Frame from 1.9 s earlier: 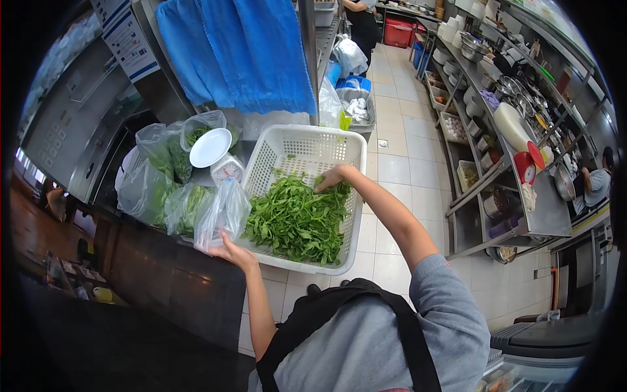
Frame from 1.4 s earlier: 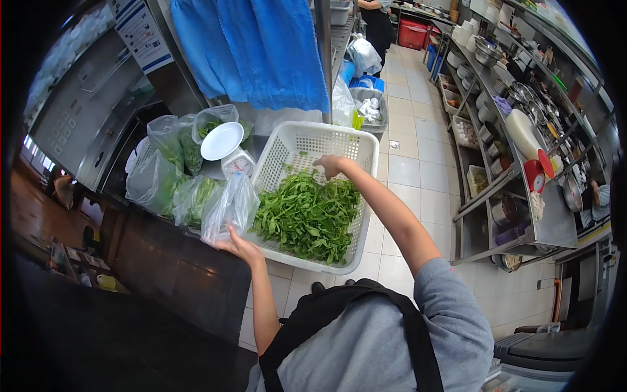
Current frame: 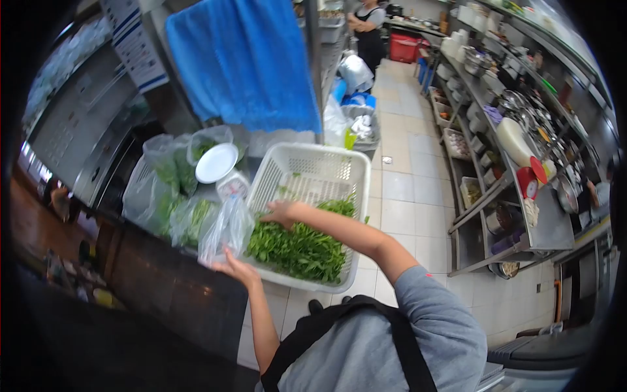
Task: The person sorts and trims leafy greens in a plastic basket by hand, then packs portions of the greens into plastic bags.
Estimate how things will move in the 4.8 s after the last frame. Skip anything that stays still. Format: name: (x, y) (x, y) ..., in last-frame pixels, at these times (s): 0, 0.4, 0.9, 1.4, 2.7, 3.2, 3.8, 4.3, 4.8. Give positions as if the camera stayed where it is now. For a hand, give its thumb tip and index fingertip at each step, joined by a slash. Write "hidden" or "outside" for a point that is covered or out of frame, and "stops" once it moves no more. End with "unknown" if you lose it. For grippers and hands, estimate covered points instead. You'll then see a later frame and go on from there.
clear plastic bag: (227, 229) (226, 232) (227, 229) (226, 230) (223, 214) (269, 156) (281, 176) (291, 167) (292, 166)
bunch of leafy greens: hidden hidden (276, 193) (293, 190) (307, 161) (302, 159) (322, 177) (340, 179) (309, 193)
left hand: (226, 249)/(207, 253) (226, 248)/(208, 250) (226, 250)/(211, 252) (226, 249)/(210, 250) (241, 217)/(202, 236) (289, 158)/(274, 154) (313, 178)/(298, 167) (275, 175)/(276, 158) (284, 190)/(303, 165)
right hand: (293, 231)/(260, 220) (290, 235)/(266, 224) (298, 192)/(285, 181) (309, 204)/(302, 176) (313, 158)/(316, 153) (304, 166)/(302, 158) (316, 179)/(309, 178) (340, 182)/(333, 183) (314, 212)/(310, 192)

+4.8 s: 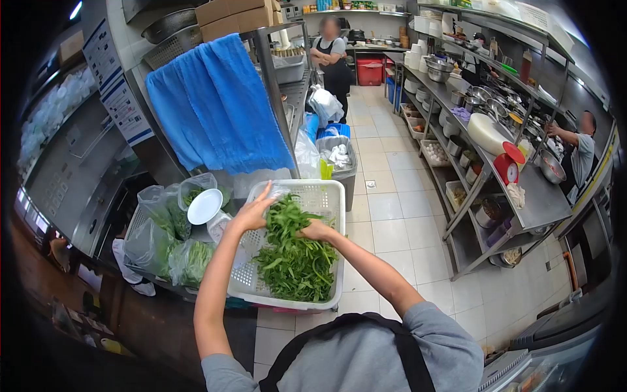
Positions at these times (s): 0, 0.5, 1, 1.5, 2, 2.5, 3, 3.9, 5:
clear plastic bag: (268, 199) (283, 209) (311, 223) (281, 211) (195, 180) (208, 193) (203, 199) stops
bunch of leafy greens: (287, 221) (294, 224) (305, 221) (284, 228) (196, 194) (203, 202) (195, 203) stops
bunch of leafy greens: hidden hidden hidden hidden hidden hidden hidden (297, 246) (270, 241)
left hand: (263, 220)/(277, 197) (276, 247)/(287, 223) (327, 272)/(332, 238) (272, 207)/(257, 182) (178, 157)/(172, 143) (213, 198)/(205, 175) (237, 240)/(219, 217) (292, 244)/(286, 239) (268, 242)/(267, 235)
right hand: (293, 237)/(289, 221) (296, 212)/(292, 217) (298, 216)/(293, 216) (279, 206)/(282, 202) (293, 222)/(293, 220) (303, 243)/(303, 240) (311, 242)/(311, 240) (305, 233)/(307, 224) (278, 219)/(277, 218)

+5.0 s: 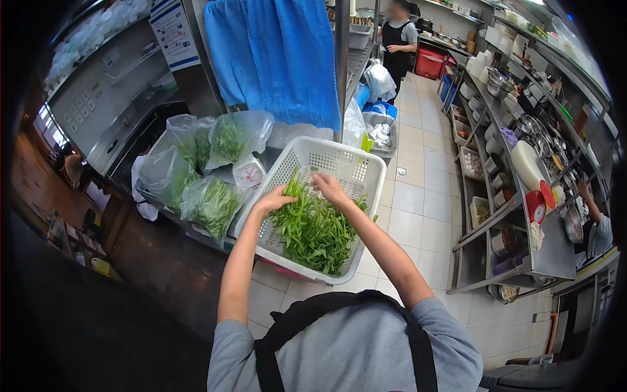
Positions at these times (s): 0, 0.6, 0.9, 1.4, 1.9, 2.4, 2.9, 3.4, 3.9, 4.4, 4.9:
clear plastic bag: (237, 137) (237, 137) (237, 137) (237, 137) (237, 137) (237, 137) (237, 137) (237, 137) (237, 137) (239, 137) (284, 112)
bunch of leafy greens: (228, 139) (228, 139) (228, 139) (228, 139) (228, 139) (228, 139) (228, 139) (228, 139) (228, 139) (225, 141) (282, 131)
bunch of leafy greens: (297, 199) (302, 200) (303, 197) (317, 192) (333, 174) (357, 196) (332, 199) (325, 195) (330, 184) (343, 184) (355, 181)
left hand: (295, 199)/(296, 191) (292, 188)/(296, 181) (292, 187)/(288, 184) (289, 179)/(292, 170) (294, 213)/(305, 194) (285, 222)/(285, 214) (295, 185)/(296, 180) (312, 175)/(314, 161) (314, 187)/(315, 181) (260, 137)/(252, 124) (271, 92)/(258, 73)
right hand: (313, 178)/(311, 177) (300, 190)/(300, 188) (307, 178)/(305, 179) (318, 161)/(313, 165) (340, 143)/(331, 142) (368, 168)/(360, 166) (334, 178)/(327, 177) (321, 180)/(320, 177) (326, 174)/(324, 172) (348, 164)/(347, 164) (357, 156)/(354, 160)

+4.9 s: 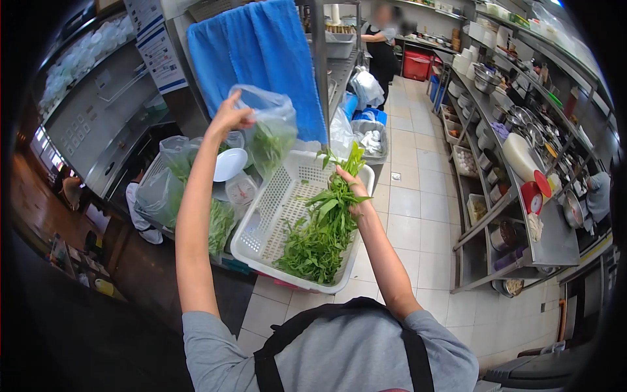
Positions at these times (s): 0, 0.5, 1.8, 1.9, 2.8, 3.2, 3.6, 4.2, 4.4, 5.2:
clear plastic bag: (267, 129) (315, 195) (297, 195) (291, 199) (227, 155) stops
bunch of leafy greens: (339, 191) (332, 212) (304, 201) (292, 208) hidden hidden hidden hidden hidden hidden
left hand: (252, 112)/(239, 94) (309, 221)/(321, 190) (290, 177)/(288, 149) (284, 183)/(286, 153) (237, 161)/(233, 134) (252, 193)/(254, 174) (299, 221)/(299, 218) (318, 234)/(316, 232) (298, 217)/(297, 216) (311, 231)/(301, 232)
right hand: (338, 167)/(337, 170) (318, 192)/(322, 188) (308, 198)/(302, 197) (301, 199)/(293, 197) (319, 232)/(324, 229) (327, 223)/(321, 217) (340, 209)/(336, 202) (348, 205)/(345, 200) (344, 205)/(341, 201) (328, 205)/(324, 197)

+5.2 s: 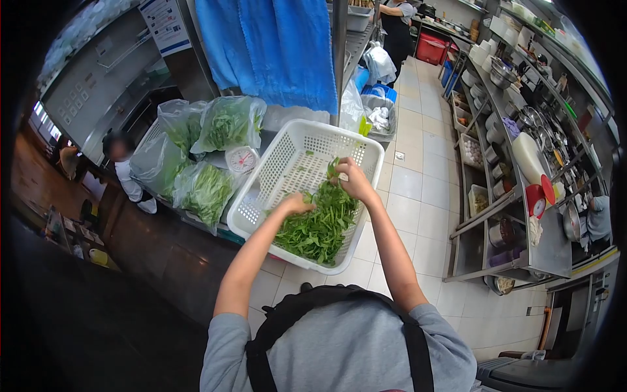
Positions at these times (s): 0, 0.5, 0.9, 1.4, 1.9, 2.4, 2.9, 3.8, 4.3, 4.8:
bunch of leafy greens: (334, 174) (340, 176) (350, 173) (318, 189) (339, 185) (323, 197) (330, 194) (345, 171) (342, 182) (341, 181)
left hand: (313, 206)/(303, 207) (311, 184)/(309, 182) (335, 212)/(327, 202) (316, 185)/(312, 183) (302, 184)/(304, 181) (309, 186)/(313, 184) unknown
right hand: (335, 181)/(332, 173) (335, 170)/(335, 165) (347, 165)/(346, 157) (319, 191)/(317, 185) (335, 185)/(342, 175) (312, 206)/(318, 190) (322, 198)/(328, 191) (344, 164)/(345, 157) (338, 180)/(343, 173) (335, 181)/(341, 176)

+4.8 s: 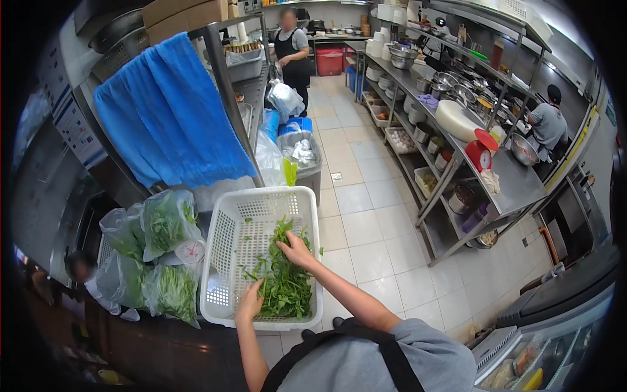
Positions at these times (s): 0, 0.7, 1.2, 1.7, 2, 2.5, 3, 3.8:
clear plastic bag: (169, 223) (169, 223) (169, 223) (169, 223) (169, 223) (165, 223) (196, 197) (276, 236)
bunch of leafy greens: (283, 240) (282, 241) (283, 240) (262, 252) (265, 255) (276, 258) (281, 229) (274, 239)
left hand: (262, 299)/(261, 279) (257, 285)/(253, 275) (240, 279)/(239, 275) (258, 261)/(252, 257) (258, 269)/(262, 265) (185, 221)/(168, 203) (173, 190)/(150, 163) (268, 256)/(243, 219)
right hand: (278, 242)/(281, 235) (277, 243)/(283, 240) (277, 242)/(283, 234) (250, 254)/(249, 248) (254, 252)/(250, 254) (263, 248)/(263, 253) (262, 216)/(260, 222) (259, 227)/(260, 221)

